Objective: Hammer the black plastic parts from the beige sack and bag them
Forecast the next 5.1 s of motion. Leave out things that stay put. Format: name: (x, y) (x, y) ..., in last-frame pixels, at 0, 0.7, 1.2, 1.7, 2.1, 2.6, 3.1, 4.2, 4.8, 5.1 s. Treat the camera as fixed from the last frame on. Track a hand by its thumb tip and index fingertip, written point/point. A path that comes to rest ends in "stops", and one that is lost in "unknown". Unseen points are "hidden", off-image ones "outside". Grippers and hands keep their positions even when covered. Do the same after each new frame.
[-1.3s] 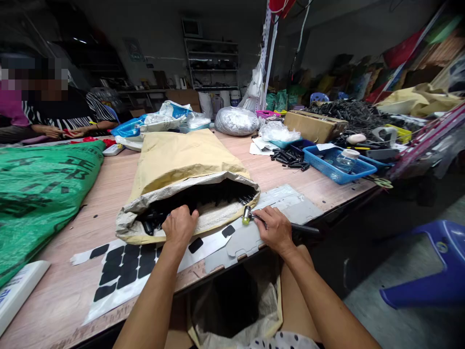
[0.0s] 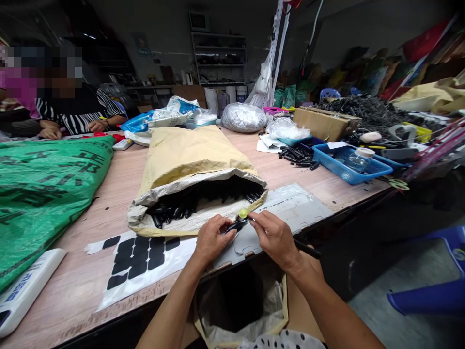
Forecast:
small hammer with yellow tip and black handle: (273, 233) (276, 225) (281, 221) (282, 221) (282, 221) (282, 221) (282, 220) (284, 225) (274, 234) (272, 235)
black plastic pen-shaped part: (233, 227) (234, 225) (233, 221) (235, 220) (262, 309) hidden hidden hidden hidden hidden
left hand: (233, 230)/(234, 225) (232, 231)/(233, 226) (229, 219)/(228, 232) (228, 219)/(226, 233) (253, 302)/(254, 311) (258, 282)/(261, 286) (229, 197)/(225, 198) (233, 229)/(234, 224) stops
right hand: (255, 221)/(247, 214) (258, 213)/(251, 207) (264, 215)/(259, 212) (264, 216)/(260, 211) (264, 216)/(260, 211) (264, 216)/(260, 211) (264, 216)/(259, 211) (265, 215)/(258, 207) (256, 221)/(248, 213) (252, 223)/(244, 216)

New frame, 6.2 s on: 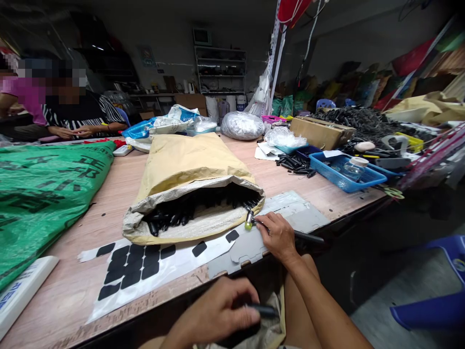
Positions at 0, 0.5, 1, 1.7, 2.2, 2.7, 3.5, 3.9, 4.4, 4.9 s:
small hammer with yellow tip and black handle: (278, 229) (278, 229) (277, 229) (277, 228) (272, 237) (267, 246) (279, 231) stops
black plastic pen-shaped part: hidden hidden hidden (232, 231) (231, 234) (229, 236) (232, 235) (247, 264) hidden hidden
left hand: (256, 314)/(257, 310) (248, 340)/(253, 323) (229, 201)/(228, 204) (230, 238)/(229, 235) (231, 239)/(232, 234) (230, 240)/(233, 234) (228, 241)/(232, 234) (240, 270)/(246, 266) (249, 336)/(255, 326) (234, 203)/(229, 204)
right hand: (260, 223)/(255, 219) (259, 223)/(255, 219) (259, 223)/(255, 219) (259, 223)/(255, 219) (255, 225)/(246, 219) (248, 235)/(240, 227) (261, 224)/(257, 220) stops

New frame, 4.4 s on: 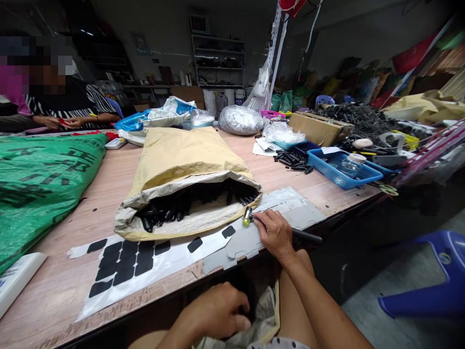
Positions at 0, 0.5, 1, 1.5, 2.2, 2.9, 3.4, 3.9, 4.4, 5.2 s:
small hammer with yellow tip and black handle: (276, 227) (275, 227) (276, 227) (270, 236) (264, 237) (270, 224) (268, 225) (269, 225) (268, 225) (268, 235)
black plastic pen-shaped part: hidden hidden (229, 229) (228, 230) (227, 230) (230, 250) hidden hidden hidden hidden
black plastic pen-shaped part: hidden hidden hidden hidden hidden hidden hidden hidden (230, 200) (228, 227)
left hand: (243, 330)/(250, 320) (231, 199)/(226, 200) (226, 235)/(228, 230) (226, 236)/(227, 230) (227, 236)/(227, 229) (225, 257)/(228, 252) (232, 318)/(236, 298) (233, 200)/(239, 193) (229, 205)/(228, 202) (231, 232)/(226, 230)
right hand: (257, 220)/(254, 215) (257, 219)/(253, 216) (258, 219)/(254, 215) (251, 221)/(244, 214) (243, 224)/(236, 218) (250, 217)/(247, 213) (250, 218)/(248, 213) (251, 220)/(247, 216) (252, 221)/(247, 217) (250, 221)/(242, 214)

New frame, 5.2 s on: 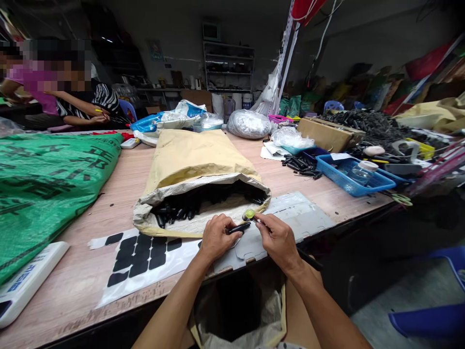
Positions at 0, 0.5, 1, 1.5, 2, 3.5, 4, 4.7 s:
small hammer with yellow tip and black handle: (278, 238) (276, 244) (276, 242) (280, 229) (278, 226) (278, 225) (281, 225) (276, 245)
black plastic pen-shaped part: hidden hidden hidden hidden hidden (243, 195) (236, 230) (235, 231)
left hand: (240, 232)/(235, 231) (237, 232)/(235, 231) (237, 232)/(235, 231) (235, 234)/(235, 231) (236, 232)/(236, 230) (241, 200)/(239, 196) (235, 236)/(234, 233) (235, 235)/(235, 233)
right hand: (260, 222)/(253, 215) (257, 228)/(249, 221) (256, 227)/(248, 220) (264, 216)/(257, 210) (262, 218)/(258, 212) (263, 221)/(257, 215) (268, 216)/(263, 208) (258, 232)/(249, 224)

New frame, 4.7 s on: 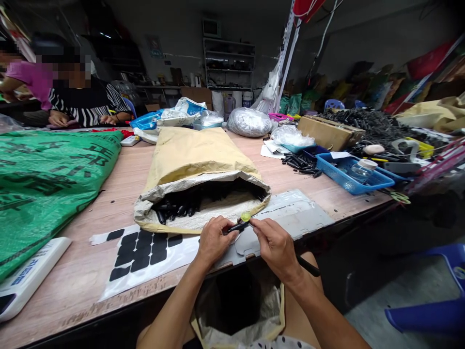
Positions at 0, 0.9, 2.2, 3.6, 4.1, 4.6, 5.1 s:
small hammer with yellow tip and black handle: (275, 241) (279, 220) (279, 220) (276, 239) (277, 226) (278, 221) (278, 220)
black plastic pen-shaped part: hidden hidden hidden (237, 225) (237, 225) (237, 225) (247, 235)
left hand: (235, 232)/(234, 230) (233, 232)/(233, 226) (221, 191)/(213, 193) (237, 229)/(237, 225) (233, 231)/(236, 225) (235, 231)/(236, 225) (245, 240)/(246, 236)
right hand: (258, 229)/(248, 221) (266, 213)/(261, 207) (265, 214)/(261, 207) (257, 225)/(249, 217) (261, 213)/(254, 207) (264, 212)/(259, 208) (264, 212)/(260, 207)

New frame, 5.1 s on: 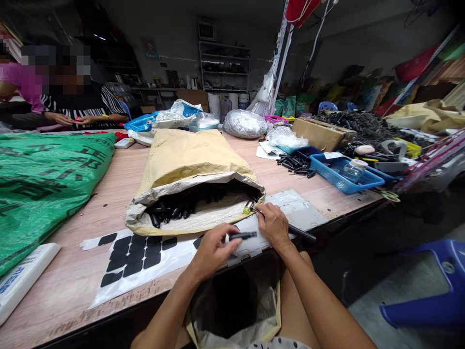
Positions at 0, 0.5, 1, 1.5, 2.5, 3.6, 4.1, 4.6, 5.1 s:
small hammer with yellow tip and black handle: (274, 220) (274, 220) (274, 220) (274, 221) (270, 241) (273, 220) stops
black plastic pen-shaped part: hidden hidden hidden (223, 214) (231, 227) (233, 226) (239, 234) hidden hidden
left hand: (240, 241)/(241, 237) (239, 323)/(250, 307) (191, 193)/(189, 194) (224, 217)/(222, 215) (231, 232)/(232, 226) (228, 236)/(231, 227) (238, 239)/(238, 236) (233, 315)/(235, 305) (189, 215)/(189, 212)
right hand: (260, 213)/(255, 208) (260, 213)/(255, 208) (260, 213)/(255, 207) (260, 213)/(255, 208) (254, 225)/(245, 218) (259, 211)/(254, 207) stops

